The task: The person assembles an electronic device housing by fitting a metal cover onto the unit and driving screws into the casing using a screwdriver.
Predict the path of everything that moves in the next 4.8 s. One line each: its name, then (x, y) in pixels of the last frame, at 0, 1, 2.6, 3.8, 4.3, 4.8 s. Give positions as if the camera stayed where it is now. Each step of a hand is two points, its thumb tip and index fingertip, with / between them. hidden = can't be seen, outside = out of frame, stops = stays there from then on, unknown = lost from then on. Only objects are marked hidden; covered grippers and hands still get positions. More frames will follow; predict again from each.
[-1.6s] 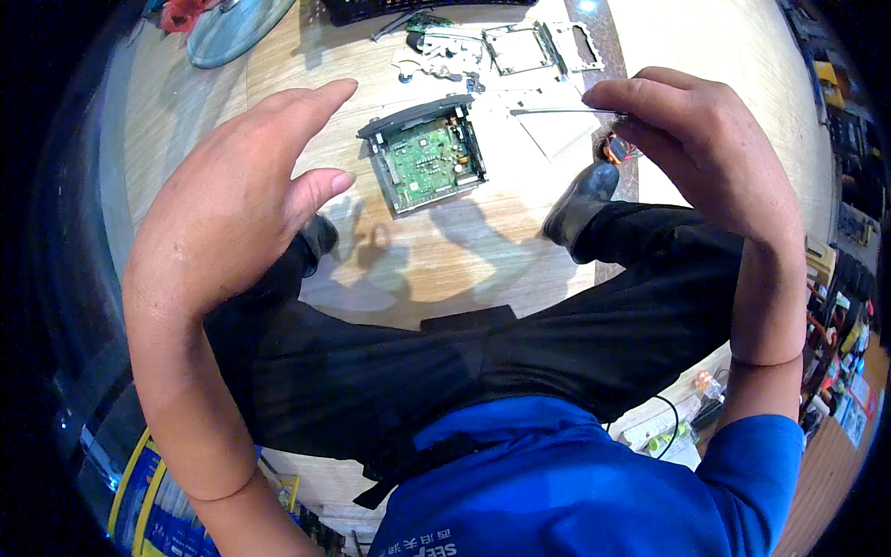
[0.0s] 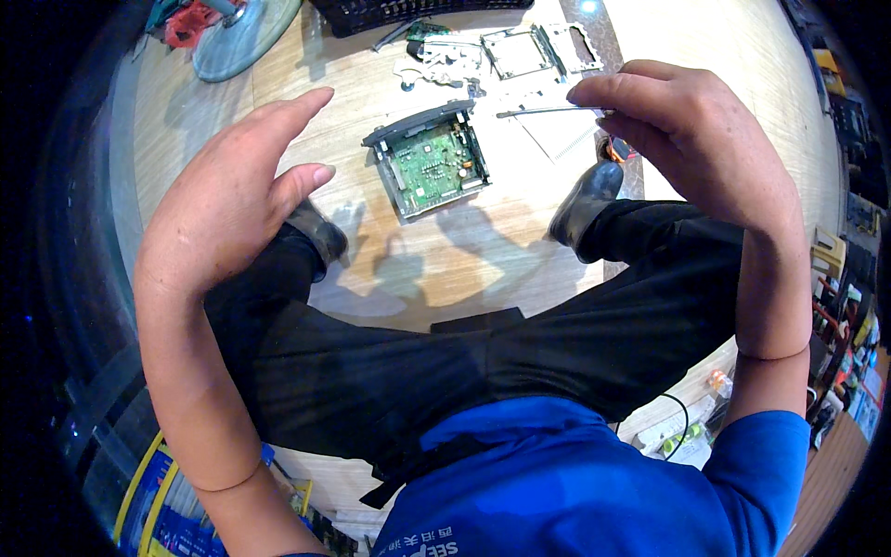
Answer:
thin metal screwdriver: (548, 110) (498, 108) hidden hidden hidden hidden
right hand: (619, 119)/(586, 92) (492, 112)/(501, 107) (518, 160)/(518, 161) (452, 192)/(454, 189) (457, 200)/(457, 196) (445, 170)/(448, 168)

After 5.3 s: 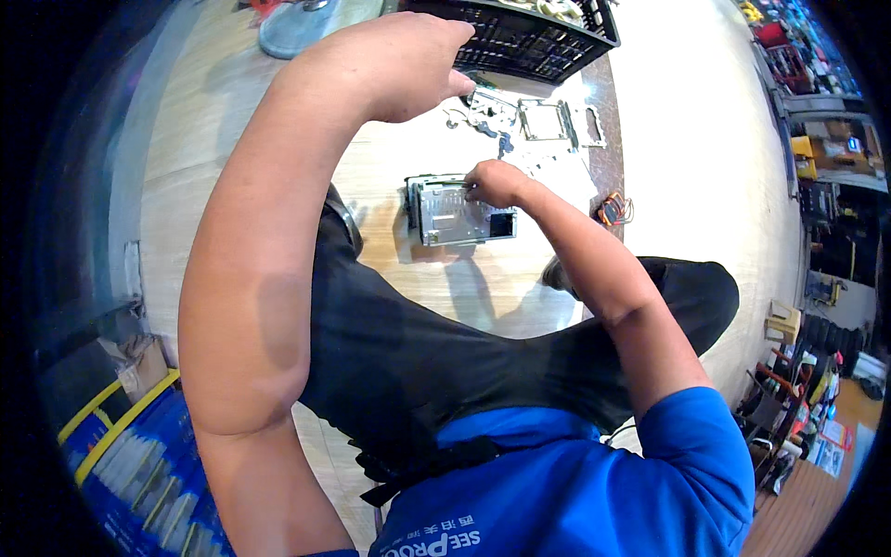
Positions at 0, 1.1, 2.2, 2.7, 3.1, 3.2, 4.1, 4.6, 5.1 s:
car stereo unit with metal casing: (461, 210) (483, 198) (462, 201) (460, 196) (459, 197) (459, 197) (459, 196) (457, 193) (450, 193)
thin metal screwdriver: hidden (579, 149) (542, 182) (538, 181) (530, 173) (529, 173) (528, 173) (526, 176) hidden
left hand: (462, 76)/(455, 25) (438, 92)/(438, 48) (443, 221)/(414, 166) (443, 218)/(412, 161) (441, 220)/(410, 164) (441, 221)/(411, 164) (434, 217)/(411, 162) (432, 217)/(410, 161) (427, 205)/(408, 157)
right hand: (471, 192)/(469, 185) (589, 160)/(588, 147) (547, 181)/(556, 180) (546, 180)/(550, 179) (545, 173)/(545, 173) (543, 173)/(544, 173) (538, 172)/(544, 172) (540, 177)/(540, 176) (559, 145)/(547, 132)

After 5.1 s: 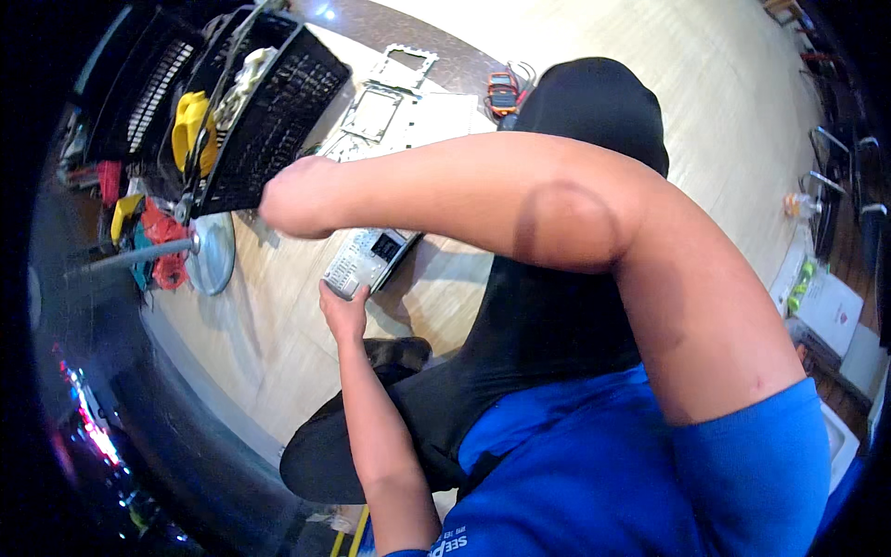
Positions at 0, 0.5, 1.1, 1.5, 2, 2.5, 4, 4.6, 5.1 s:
car stereo unit with metal casing: (369, 259) (370, 268) (372, 280) (373, 288) (384, 249) (380, 246) (378, 256) stops
left hand: (365, 286)/(322, 275) (375, 266)/(354, 253) (379, 259)/(351, 245) (369, 267)/(343, 252) (372, 270)/(334, 252) (389, 257)/(363, 227) stops
right hand: (314, 217)/(304, 214) (217, 251)/(191, 243) (224, 263)/(197, 257) (262, 251)/(242, 255) (287, 204)/(283, 200) (302, 192)/(303, 187) (375, 198)/(376, 195) (374, 200)/(375, 196) (378, 208)/(376, 205)

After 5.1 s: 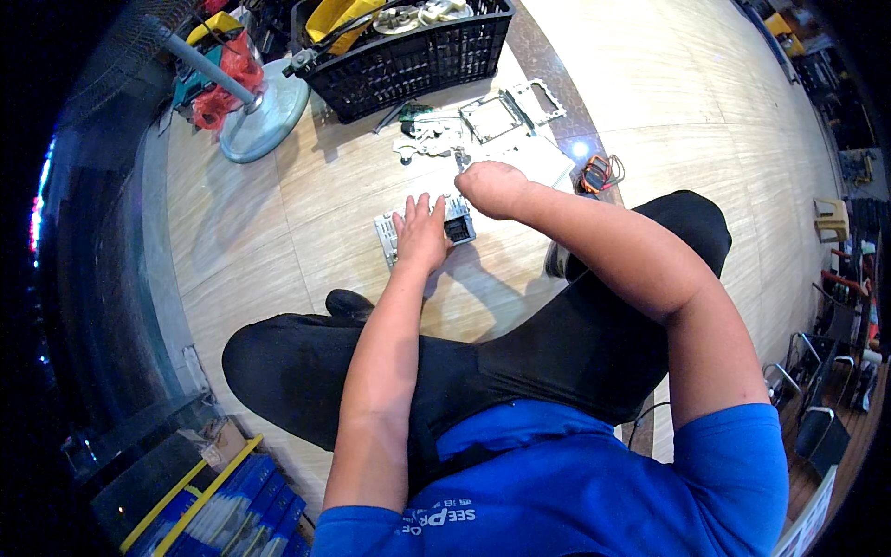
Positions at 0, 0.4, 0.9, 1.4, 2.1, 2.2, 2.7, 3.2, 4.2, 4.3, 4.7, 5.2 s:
car stereo unit with metal casing: (432, 228) (430, 228) (414, 235) (410, 235) (421, 232) (419, 231) (418, 234) (415, 231) (427, 231) stops
left hand: (446, 240)/(442, 194) (448, 236)/(441, 194) (457, 200)/(453, 194) (463, 198)/(456, 183) (459, 193)/(458, 189) (460, 197)/(460, 191) (449, 199)/(449, 198) stops
right hand: (480, 192)/(477, 189) (476, 193)/(475, 191) (453, 200)/(454, 192) (457, 195)/(455, 186) (466, 195)/(462, 186) (463, 195)/(462, 187) (457, 196)/(452, 187) (454, 200)/(448, 193) (461, 190)/(460, 182) stops

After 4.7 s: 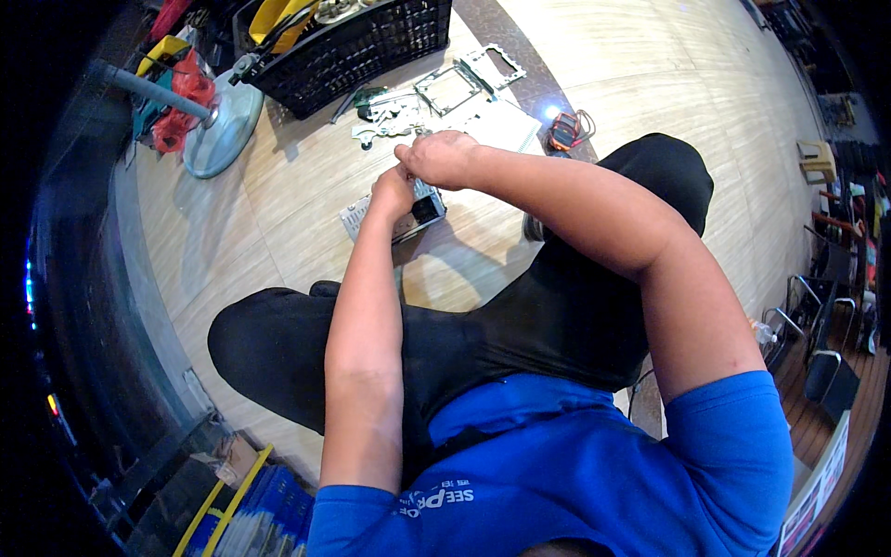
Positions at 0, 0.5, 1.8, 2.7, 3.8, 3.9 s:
thin metal screwdriver: (414, 180) (415, 179) hidden (419, 168) (395, 151) (396, 152)
left hand: (414, 171)/(412, 170) (418, 174)/(413, 170) (418, 180)/(416, 173) (423, 171)/(418, 171) (388, 142)/(403, 141) (390, 143)/(404, 143)
right hand: (421, 165)/(415, 158) (420, 167)/(415, 158) (420, 176)/(411, 167) (418, 157)/(409, 145) (404, 147)/(407, 143) (405, 149)/(407, 144)

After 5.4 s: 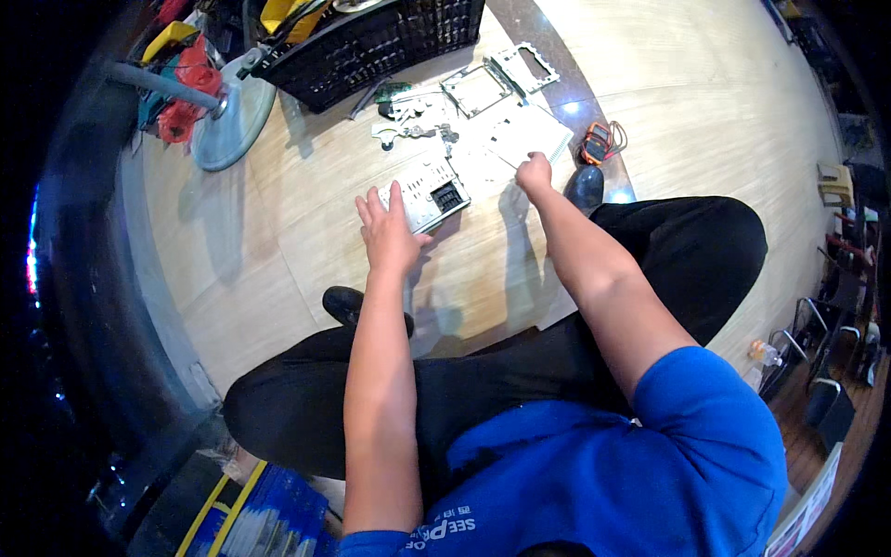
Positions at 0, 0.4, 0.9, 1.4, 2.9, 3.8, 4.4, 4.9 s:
car stereo unit with metal casing: (425, 196) (420, 208) (410, 214) (412, 212) (412, 212) (417, 213) (405, 216) (406, 214)
thin metal screwdriver: (511, 163) (446, 119) (460, 173) (462, 172) (459, 178) (451, 177) hidden hidden
left hand: (424, 236)/(391, 180) (420, 235)/(381, 186) (428, 236)/(364, 197) (427, 235)/(365, 195) (427, 236)/(366, 196) (417, 223)/(371, 186) (450, 171)/(453, 172) (458, 170)/(461, 167)
right hand: (523, 158)/(529, 153) (464, 123)/(483, 114) (467, 169)/(476, 164) (474, 169)/(485, 163) (479, 168)/(480, 166) (466, 171)/(456, 164) (462, 172)/(457, 165) (477, 174)/(470, 168)

